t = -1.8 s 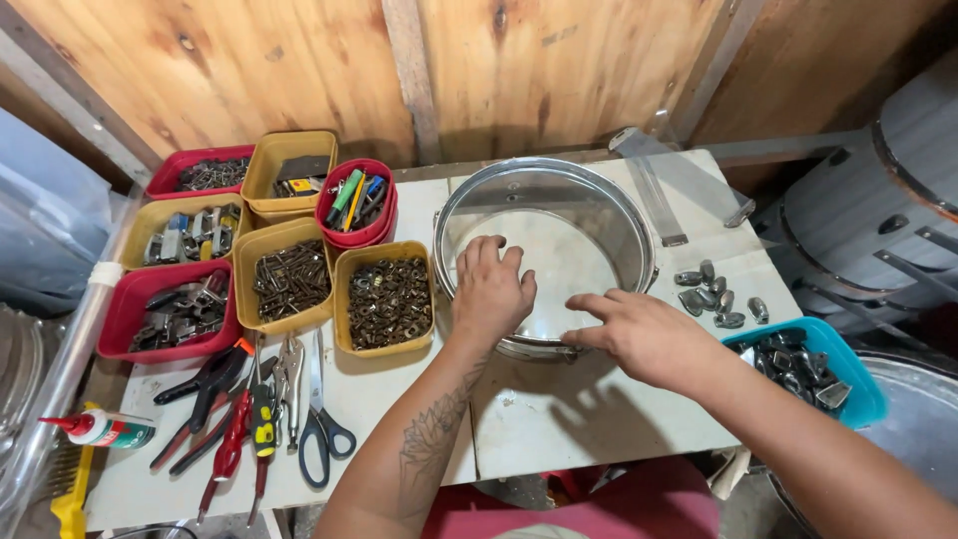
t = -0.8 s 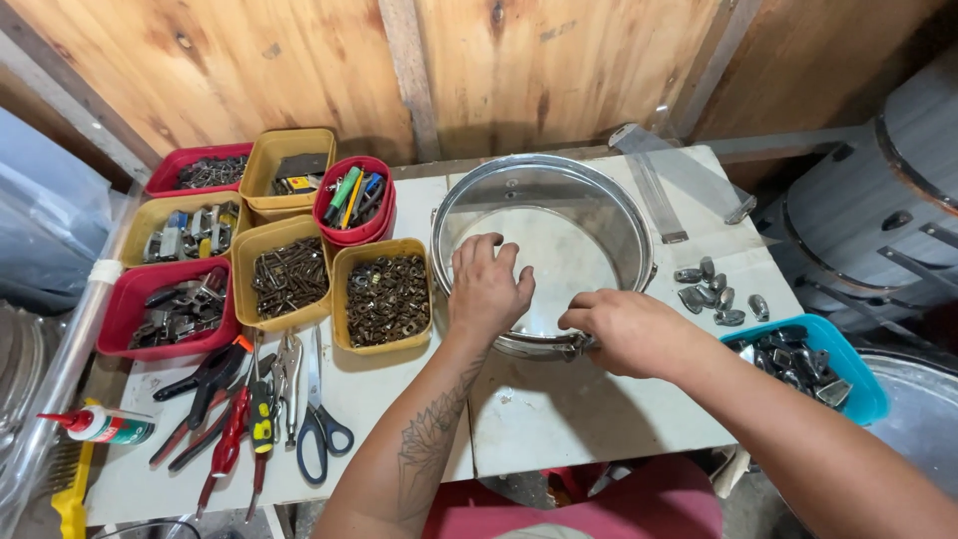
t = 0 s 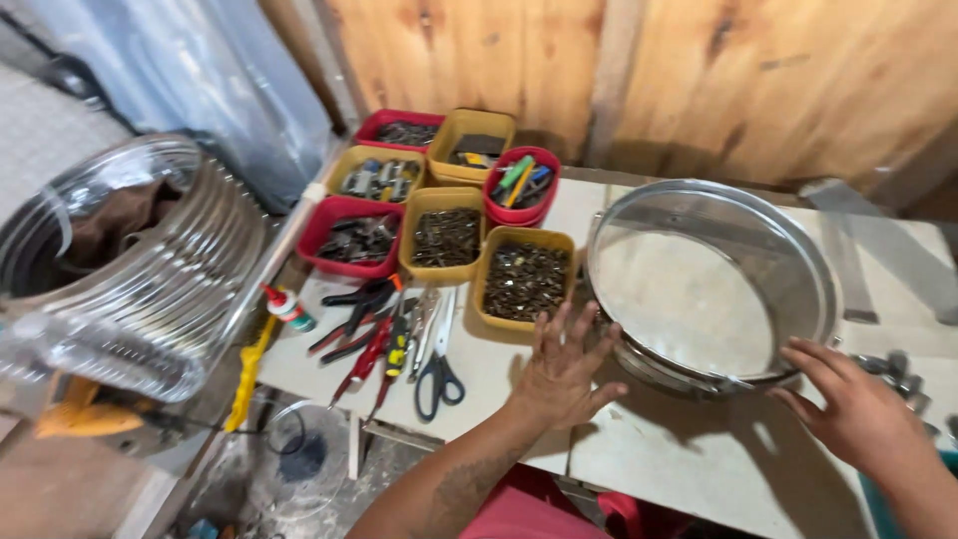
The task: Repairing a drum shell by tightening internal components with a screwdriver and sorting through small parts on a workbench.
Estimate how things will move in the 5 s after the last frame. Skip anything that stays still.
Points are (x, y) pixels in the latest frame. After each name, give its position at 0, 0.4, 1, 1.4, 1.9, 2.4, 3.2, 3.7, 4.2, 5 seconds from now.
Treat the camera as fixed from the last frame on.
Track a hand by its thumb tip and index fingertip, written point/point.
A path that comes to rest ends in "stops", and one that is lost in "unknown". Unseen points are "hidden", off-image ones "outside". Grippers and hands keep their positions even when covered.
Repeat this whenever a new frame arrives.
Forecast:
chrome drum shell: (709, 287) (726, 301) (725, 323) stops
small oil bottle with red nozzle: (289, 310) (282, 308) (305, 297) (524, 373) (555, 367) (559, 368) (563, 364) (560, 368) (560, 378) (560, 380)
left hand: (623, 391)/(616, 323) (301, 309)/(238, 320) (320, 296)/(291, 288) (517, 396)/(521, 358) (544, 388)/(550, 348) (548, 387)/(556, 348) (549, 383)/(561, 346) (551, 390)/(558, 350) (557, 397)/(555, 361) (558, 399)/(554, 364)
right hand: (777, 398)/(785, 351) (742, 416)/(766, 382) (648, 410)/(678, 375) (642, 348)/(617, 340) (640, 347)/(612, 342) (631, 349)/(611, 341) stops

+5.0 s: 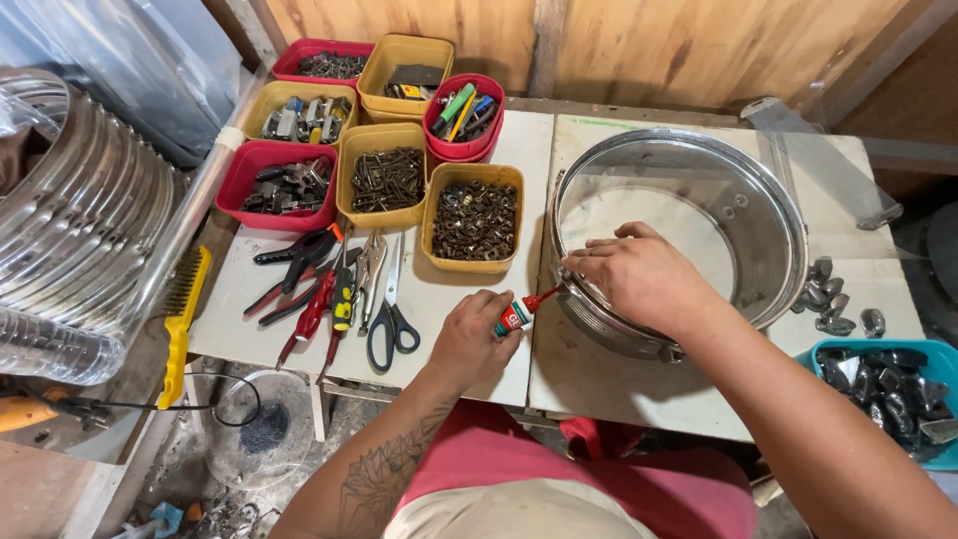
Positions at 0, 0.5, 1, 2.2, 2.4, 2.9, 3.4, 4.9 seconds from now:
right hand: (583, 277)/(568, 268) (582, 279)/(568, 267) (584, 280)/(569, 268) (584, 274)/(552, 264) (588, 273)/(553, 249) (604, 271)/(594, 282) (602, 274)/(595, 268) (592, 269)/(579, 260)

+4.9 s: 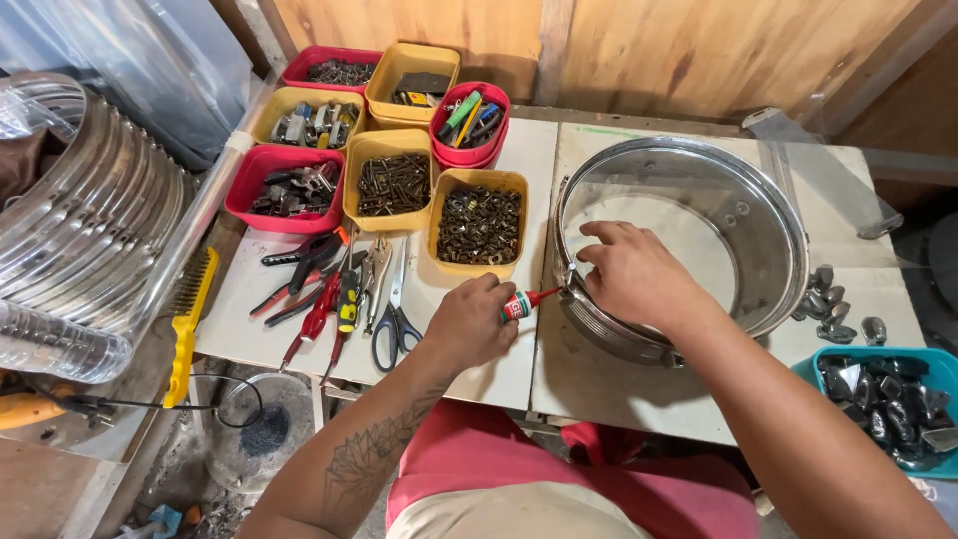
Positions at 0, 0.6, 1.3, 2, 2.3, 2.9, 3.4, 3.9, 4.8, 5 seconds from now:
small oil bottle with red nozzle: (518, 305) (508, 314) (519, 310) (247, 275) (216, 284) (222, 276) stops
left hand: (510, 328)/(512, 291) (508, 333)/(500, 298) (515, 331)/(512, 296) (264, 277)/(231, 275) (237, 287)/(197, 283) (234, 297)/(186, 282) (437, 289)/(430, 267) (543, 269)/(561, 229) (543, 258)/(598, 265) (591, 283)/(552, 265)
right hand: (596, 274)/(582, 266) (598, 288)/(582, 295) (599, 276)/(584, 265) (609, 283)/(587, 282) (594, 279)/(581, 278) (576, 287)/(550, 289) (596, 292)/(569, 275) (565, 269)/(586, 267) (701, 297)/(728, 268) (716, 324)/(806, 304)

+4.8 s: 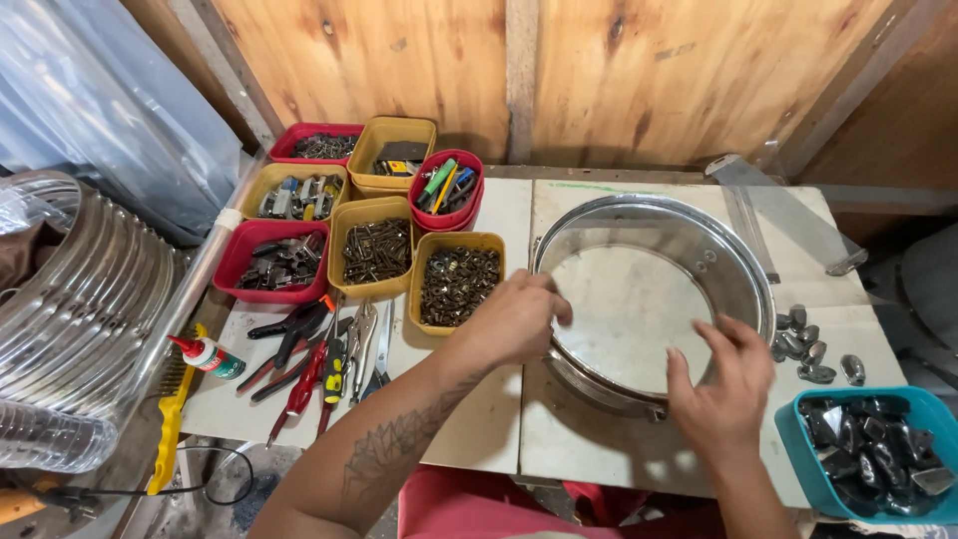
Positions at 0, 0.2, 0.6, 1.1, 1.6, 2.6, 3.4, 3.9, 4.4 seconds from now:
chrome drum shell: (653, 304) (654, 304) (654, 304) (664, 282) (671, 285) (663, 288) (676, 288) stops
left hand: (517, 325)/(571, 327) (567, 345)/(528, 329) (561, 339)/(528, 331) (523, 354)/(530, 334) (356, 385)/(350, 369) (295, 388)/(281, 369) (428, 319)/(422, 300) (466, 227)/(464, 209) (474, 209)/(474, 203)
right hand: (672, 354)/(694, 325) (690, 381)/(773, 357) (685, 388)/(757, 383) (733, 349)/(752, 326) (625, 371)/(594, 356) (619, 365)/(589, 346) (618, 356)/(585, 335) (613, 396)/(572, 362) (562, 407)/(543, 371)

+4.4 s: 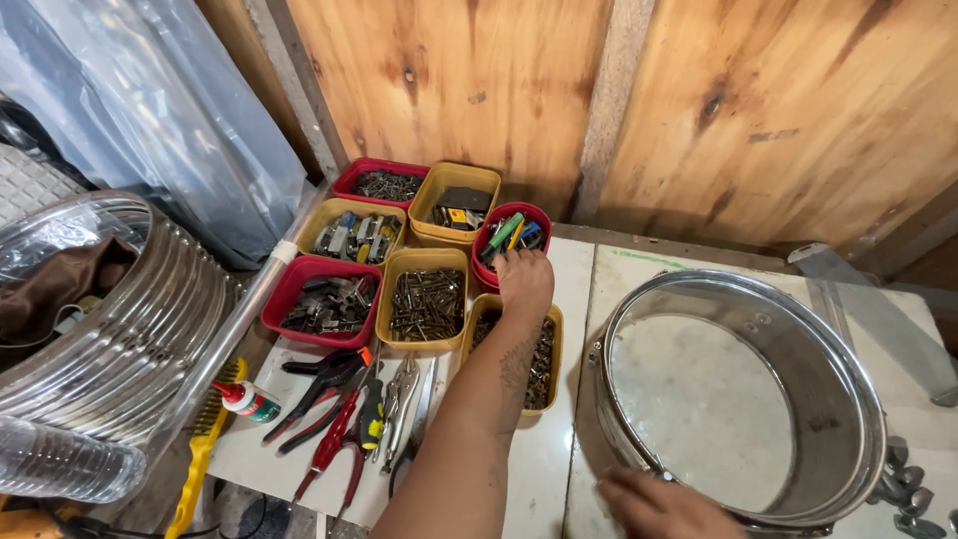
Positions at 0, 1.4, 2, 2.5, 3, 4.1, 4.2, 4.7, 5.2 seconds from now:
red oval tub of small tools: (512, 244) (594, 251) (610, 257) (611, 259) (605, 265) (508, 323) stops
yellow tub of nuts and washers: (533, 362) (509, 347) (510, 281) (519, 243) stops
green-handled tool: (506, 231) (506, 231) (506, 231) (506, 231) (506, 231) (506, 231) (506, 231) (462, 284) (509, 318)
left hand: (531, 272)/(531, 265) (577, 291)/(595, 288) (604, 284)/(604, 290) (606, 285)/(605, 294) (606, 298)/(598, 304) (499, 323)/(494, 304) (485, 329)/(488, 316) (467, 310)/(456, 296) (496, 324)/(493, 313)
right hand: (616, 528)/(596, 478) (511, 444)/(513, 448) (477, 436)/(492, 405) (479, 334)/(514, 292) (556, 396)/(587, 356) unknown

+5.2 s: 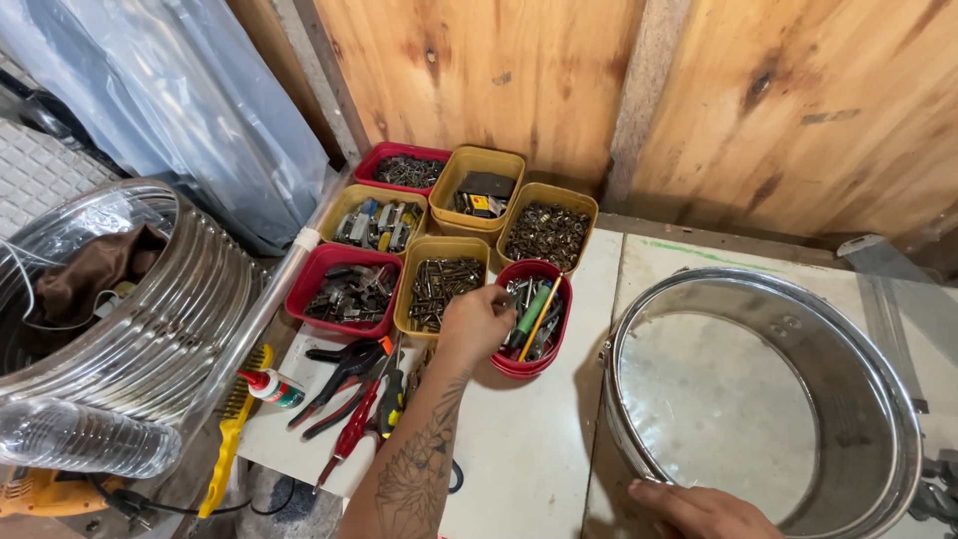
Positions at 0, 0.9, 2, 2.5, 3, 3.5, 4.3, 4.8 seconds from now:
chrome drum shell: (763, 407) (757, 409) (758, 414) (761, 422) (761, 422) (753, 417) (775, 388) (785, 388)
slim silver wrench: (505, 310) (507, 298) outside outside (623, 510) (640, 435) (644, 444) (598, 352)
left hand: (519, 317)/(515, 305) (498, 338)/(504, 349) outside outside (566, 533)/(570, 535) (623, 384)/(625, 365) (647, 497)/(640, 463) (570, 336)/(556, 321)
right hand: outside/(633, 479) (648, 495)/(652, 454) outside/(781, 535) outside (741, 527)/(765, 507) outside/(846, 485) (750, 485)/(776, 473) (756, 483)/(772, 475)

